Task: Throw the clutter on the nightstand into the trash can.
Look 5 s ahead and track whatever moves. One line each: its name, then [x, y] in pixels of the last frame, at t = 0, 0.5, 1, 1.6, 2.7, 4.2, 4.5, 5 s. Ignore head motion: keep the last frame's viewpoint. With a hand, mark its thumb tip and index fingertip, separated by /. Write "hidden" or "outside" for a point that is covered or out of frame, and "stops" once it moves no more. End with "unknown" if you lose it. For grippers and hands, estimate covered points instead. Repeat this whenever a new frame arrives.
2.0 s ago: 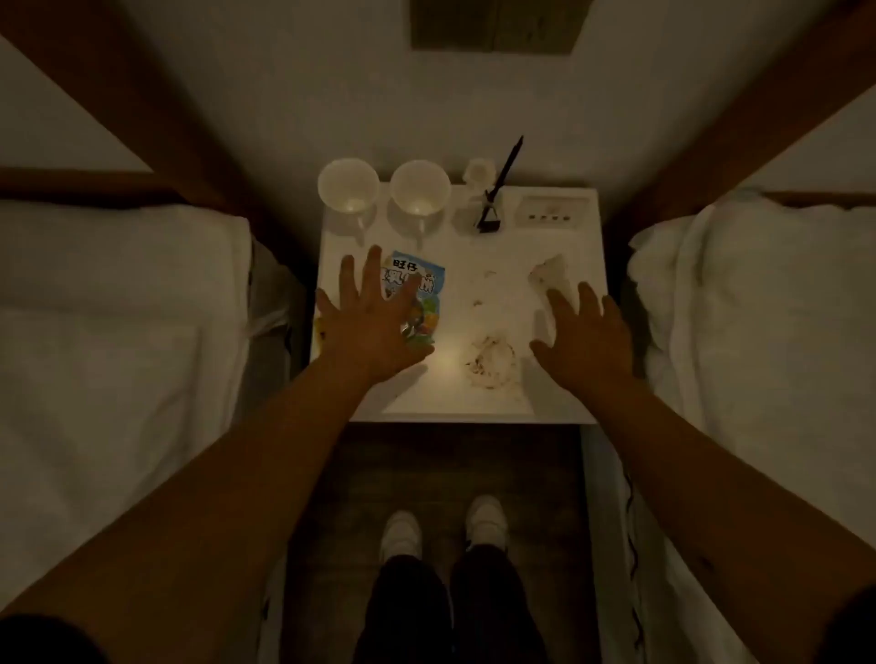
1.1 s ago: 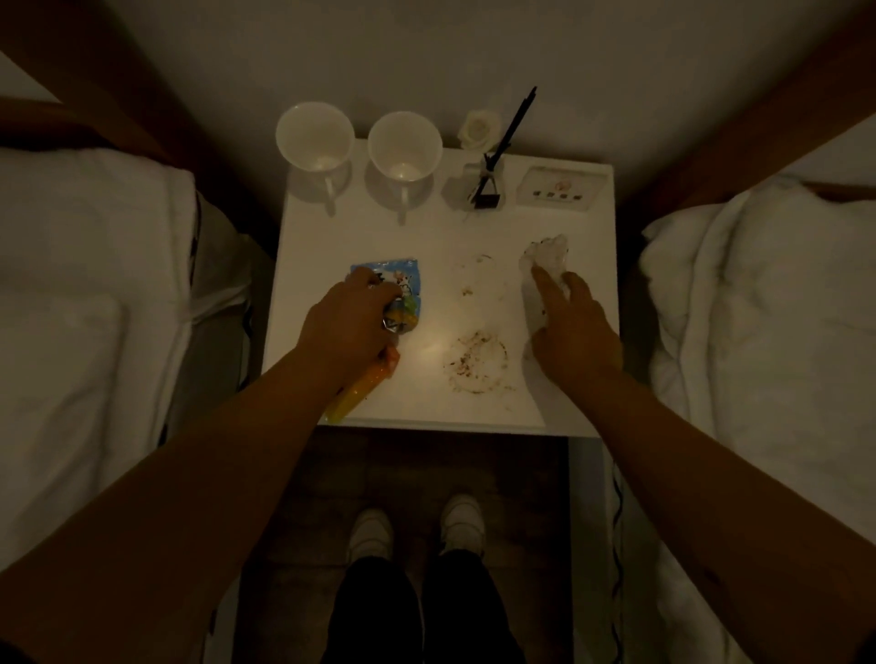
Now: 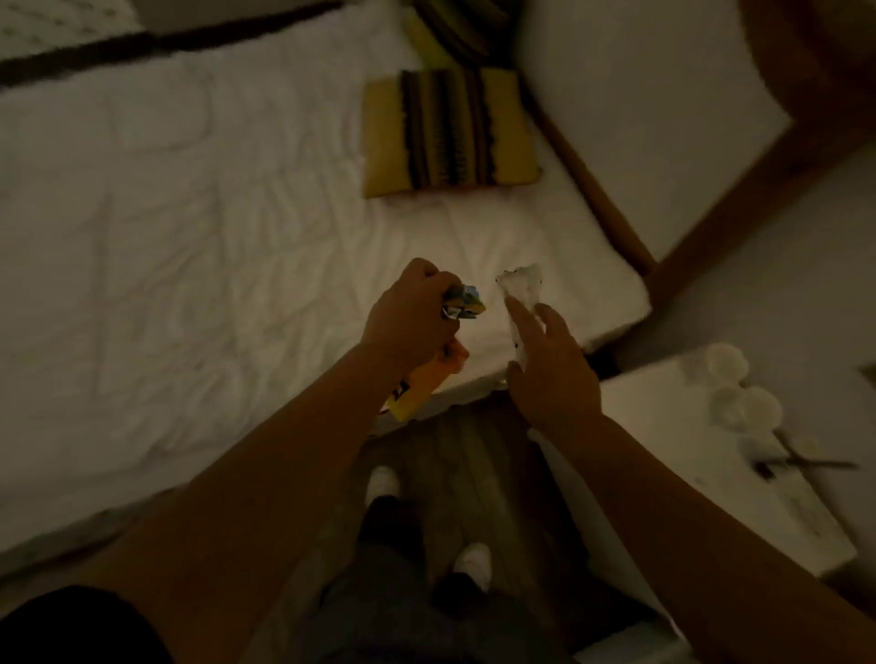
blue and yellow snack wrappers: [458, 304] outside outside outside outside outside outside outside
clear plastic wrapper: [520, 292] outside outside outside outside outside hidden hidden
left hand: [452, 323]/[454, 286] outside outside outside outside outside outside outside
right hand: [508, 360]/[516, 293] [33, 496]/outside outside outside outside outside outside outside

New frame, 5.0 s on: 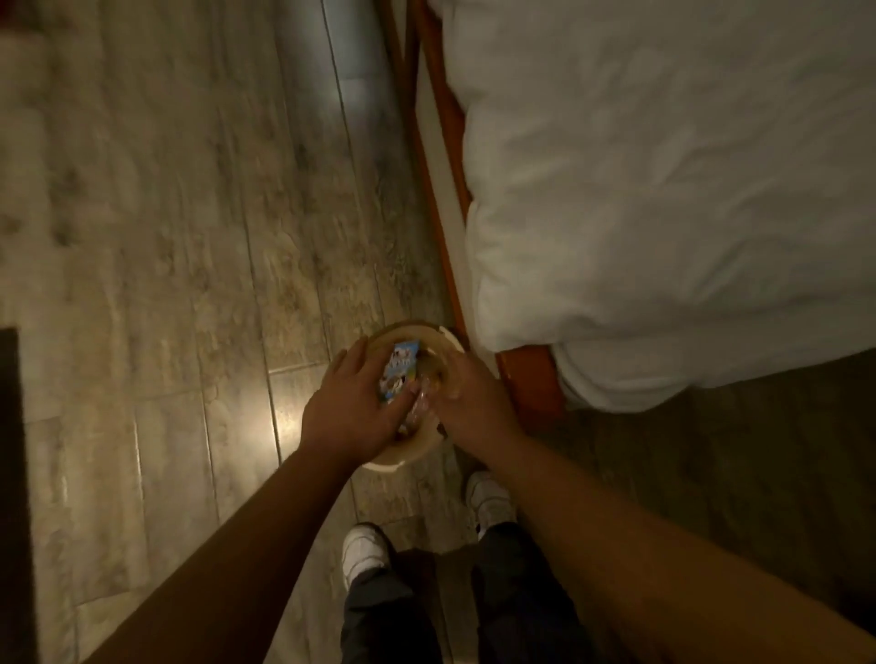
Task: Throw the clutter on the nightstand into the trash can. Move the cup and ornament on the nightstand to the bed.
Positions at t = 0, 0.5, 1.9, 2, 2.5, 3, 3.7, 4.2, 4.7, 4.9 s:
right hand: [425, 379]/[431, 351] outside unknown

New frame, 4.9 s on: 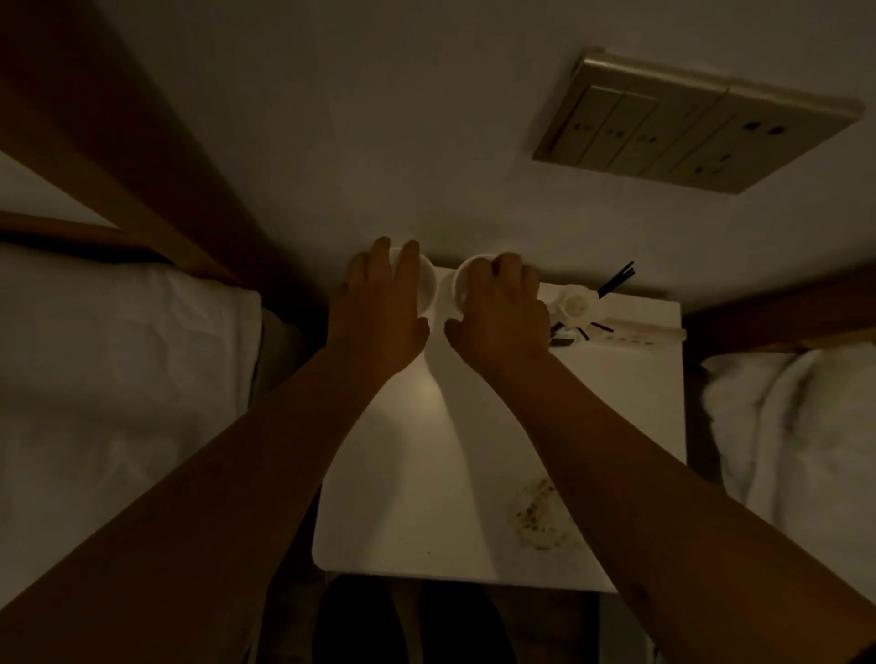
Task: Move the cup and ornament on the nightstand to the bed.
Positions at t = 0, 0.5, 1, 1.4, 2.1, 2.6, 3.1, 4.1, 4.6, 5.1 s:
white cup: [408, 282] [391, 305] [134, 463] outside outside outside outside stops
white cup: [478, 283] [463, 302] [217, 416] outside outside outside hidden hidden hidden hidden
small acrylic sign: [635, 335] [635, 335] [635, 335] [635, 335] [635, 335] [635, 335] [635, 335] [635, 335] [635, 335] [606, 338]
left hand: [426, 318]/[410, 241] [410, 335]/[403, 267] [178, 482]/[111, 421] outside outside outside outside [545, 416]/[497, 340] [574, 348]/[552, 306] [584, 333]/[559, 314]
right hand: [451, 324]/[479, 271] [437, 339]/[453, 272] [217, 468]/[180, 395] outside outside outside outside [584, 415]/[597, 371] [614, 352]/[622, 312] [601, 340]/[596, 321]

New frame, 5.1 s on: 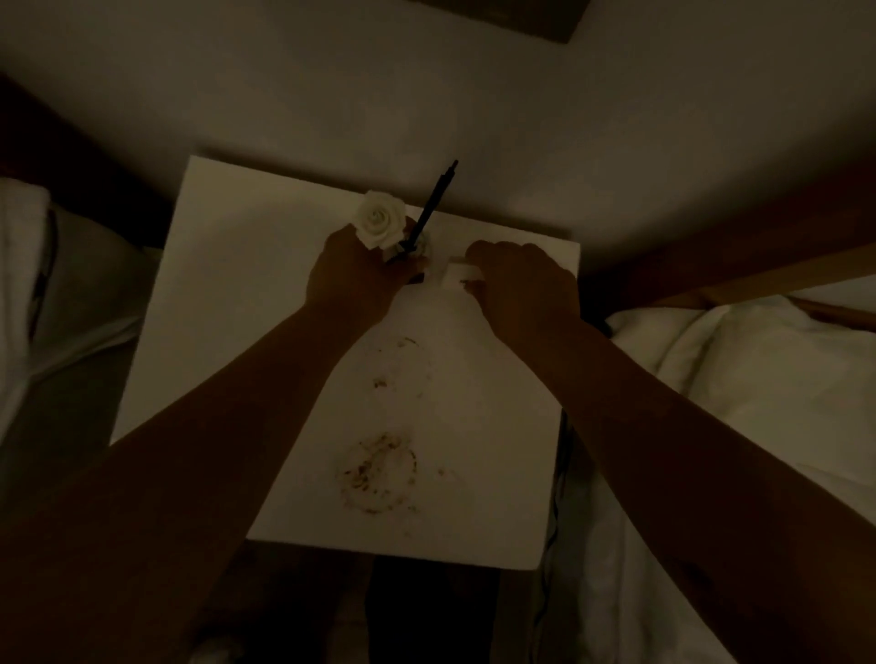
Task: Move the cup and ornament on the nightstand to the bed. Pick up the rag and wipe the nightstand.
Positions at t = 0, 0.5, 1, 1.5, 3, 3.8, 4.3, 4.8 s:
reed diffuser with white rose: [404, 252] [119, 309] outside outside hidden hidden hidden hidden
small acrylic sign: [479, 277] [204, 296] outside outside outside hidden hidden hidden
left hand: [430, 261]/[412, 238] [151, 319]/[123, 290] outside outside unknown
right hand: [468, 277]/[471, 256] [227, 286]/[239, 279] outside outside unknown

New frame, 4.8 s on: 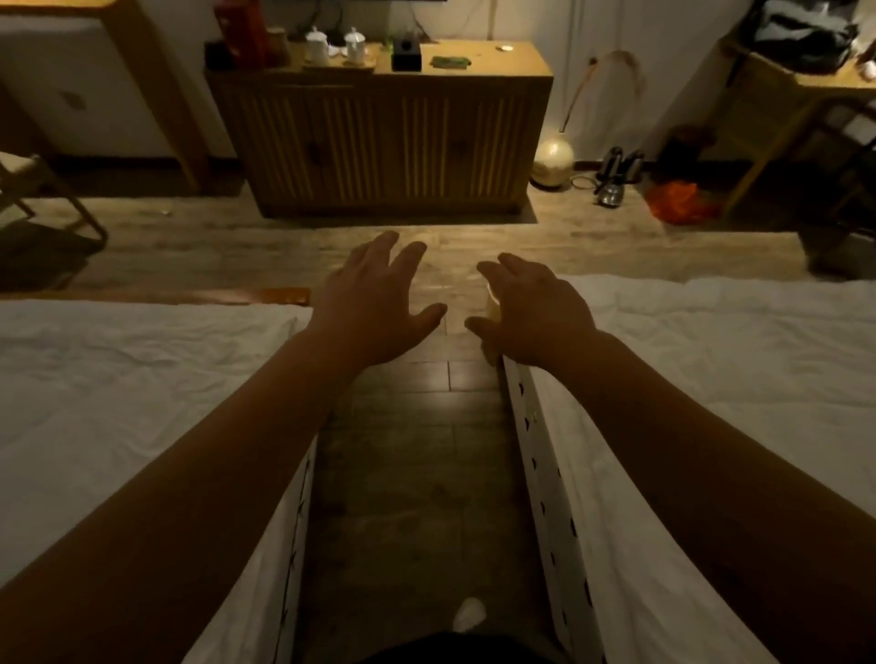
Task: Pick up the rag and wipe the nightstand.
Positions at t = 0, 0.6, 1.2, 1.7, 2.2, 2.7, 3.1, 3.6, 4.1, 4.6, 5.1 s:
green rag: [450, 62] [450, 62] [450, 62] [450, 62] [450, 62] [450, 62] [454, 61] [453, 59] [448, 67] [454, 56] [478, 35]
left hand: [444, 305]/[418, 236] [424, 157]/[409, 116] [422, 84]/[415, 59] [425, 47]/[421, 27] [426, 25]/[426, 12] [443, 40]/[441, 37] [452, 58]/[449, 59] [446, 55]/[448, 55] [443, 62]/[443, 59] [446, 53]/[450, 53] [472, 30]/[478, 31]
right hand: [464, 321]/[482, 260] [439, 173]/[450, 136] [435, 97]/[444, 76] [437, 49]/[443, 32] [436, 34]/[443, 21] [454, 47]/[458, 46] [465, 63]/[463, 63] [464, 56]/[460, 58] [454, 64]/[457, 63] [464, 58]/[465, 53] [483, 43]/[485, 39]

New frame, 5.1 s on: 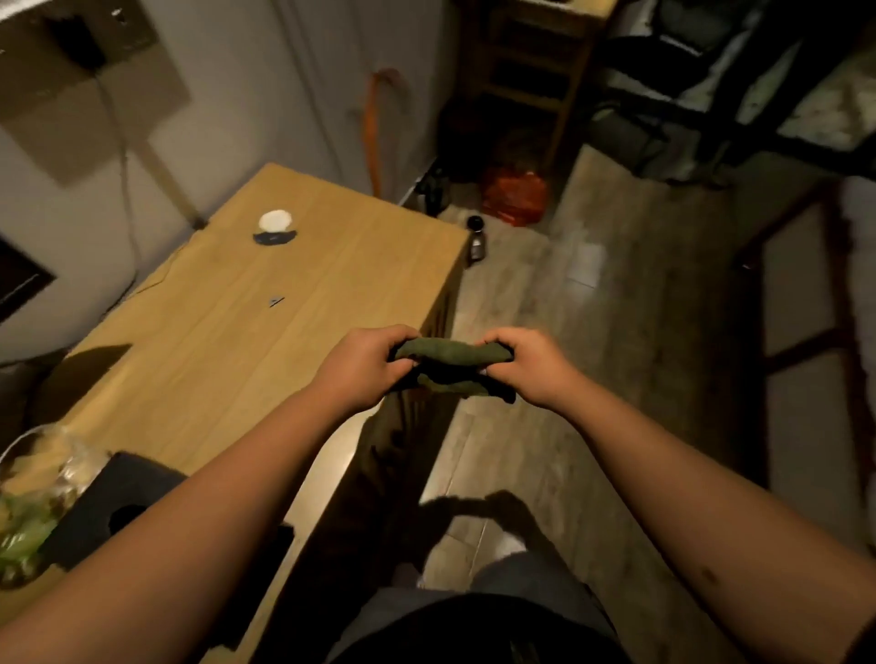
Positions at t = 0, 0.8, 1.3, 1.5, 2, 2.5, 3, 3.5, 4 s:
green rag: [453, 366] outside outside outside outside outside hidden hidden hidden
left hand: [412, 362]/[424, 348] outside outside outside outside outside unknown
right hand: [487, 372]/[478, 358] outside outside outside outside unknown

